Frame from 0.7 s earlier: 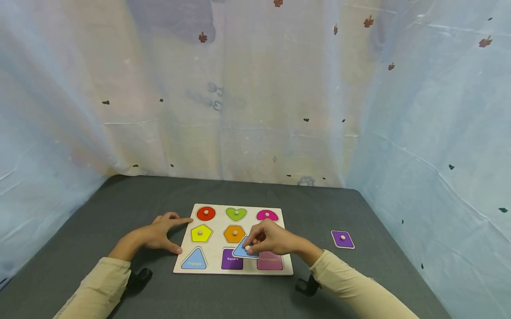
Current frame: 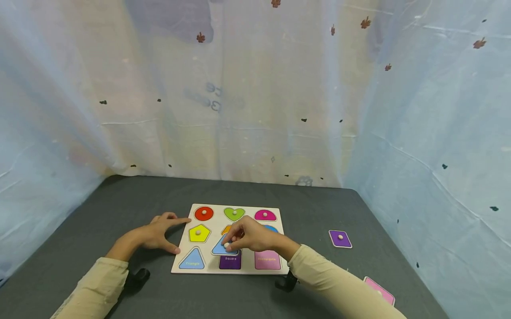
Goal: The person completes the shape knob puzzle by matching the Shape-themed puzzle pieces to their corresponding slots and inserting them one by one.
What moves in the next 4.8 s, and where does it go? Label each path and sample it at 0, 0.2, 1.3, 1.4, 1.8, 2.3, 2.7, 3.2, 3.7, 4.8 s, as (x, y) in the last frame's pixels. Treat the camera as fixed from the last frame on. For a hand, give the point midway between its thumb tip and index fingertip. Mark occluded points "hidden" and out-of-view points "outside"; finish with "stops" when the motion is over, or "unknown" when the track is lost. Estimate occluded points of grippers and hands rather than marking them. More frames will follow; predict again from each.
light blue triangle puzzle piece: (224, 247) (217, 248) (196, 255) (194, 256) stops
right hand: (220, 250) (212, 251) (191, 257) (190, 258) (187, 262) (187, 262) (187, 262) (187, 262) (186, 259) (212, 244)

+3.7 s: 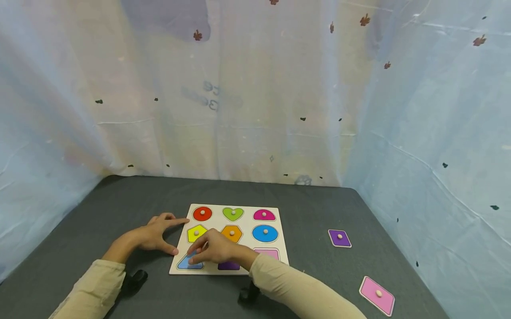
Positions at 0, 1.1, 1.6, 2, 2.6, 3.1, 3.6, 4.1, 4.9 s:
right hand: (184, 260) (211, 245) (232, 241) (251, 233) (275, 231) (296, 230) (314, 231) (325, 231) (336, 236)

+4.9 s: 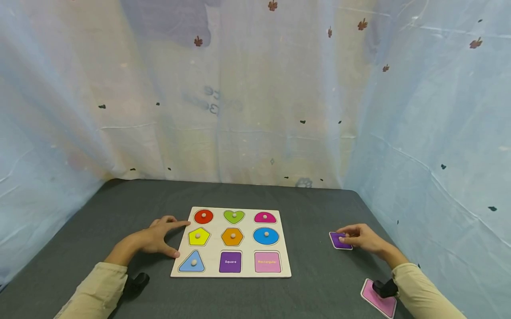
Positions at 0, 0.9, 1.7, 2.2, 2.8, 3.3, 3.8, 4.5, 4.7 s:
purple square puzzle piece: (341, 240) (341, 239) (330, 233) (324, 233) (312, 234) (299, 235) (288, 238) (270, 244) (265, 247)
right hand: (337, 237) (337, 240) (328, 233) (322, 232) (309, 235) (296, 235) (284, 238) (266, 245) (261, 248)

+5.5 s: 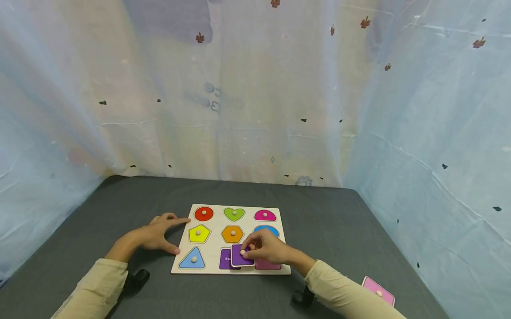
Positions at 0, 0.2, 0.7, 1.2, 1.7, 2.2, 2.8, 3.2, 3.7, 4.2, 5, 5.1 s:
purple square puzzle piece: (243, 255) (237, 255) (231, 257) stops
right hand: (238, 256) (233, 257) (227, 258) (227, 258) (226, 259) (229, 254) (249, 244) (261, 244) (279, 244) (299, 247) (337, 254) (341, 257)

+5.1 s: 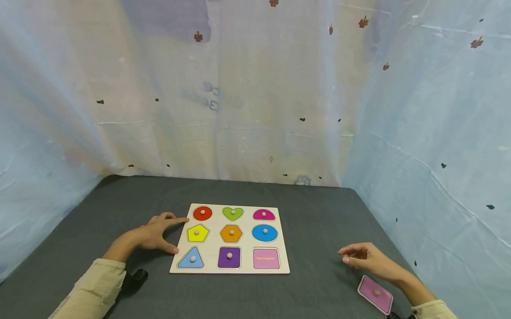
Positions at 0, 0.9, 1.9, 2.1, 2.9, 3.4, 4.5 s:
pink rectangle puzzle piece: (375, 294) (375, 295) (374, 289) (370, 284) (355, 270) (343, 263) (319, 254)
right hand: (340, 257) (377, 293) (375, 288) (372, 283) (355, 268) (343, 261) (318, 252)

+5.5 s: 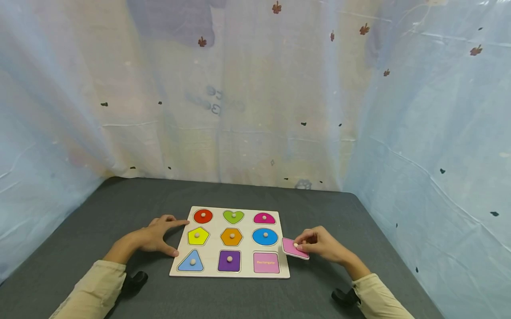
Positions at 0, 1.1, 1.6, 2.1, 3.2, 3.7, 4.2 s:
pink rectangle puzzle piece: (295, 248) (272, 250) (268, 252) (269, 258) (267, 261) stops
right hand: (292, 248) (270, 249) (265, 252) (266, 258) (263, 261) (262, 261) (260, 252)

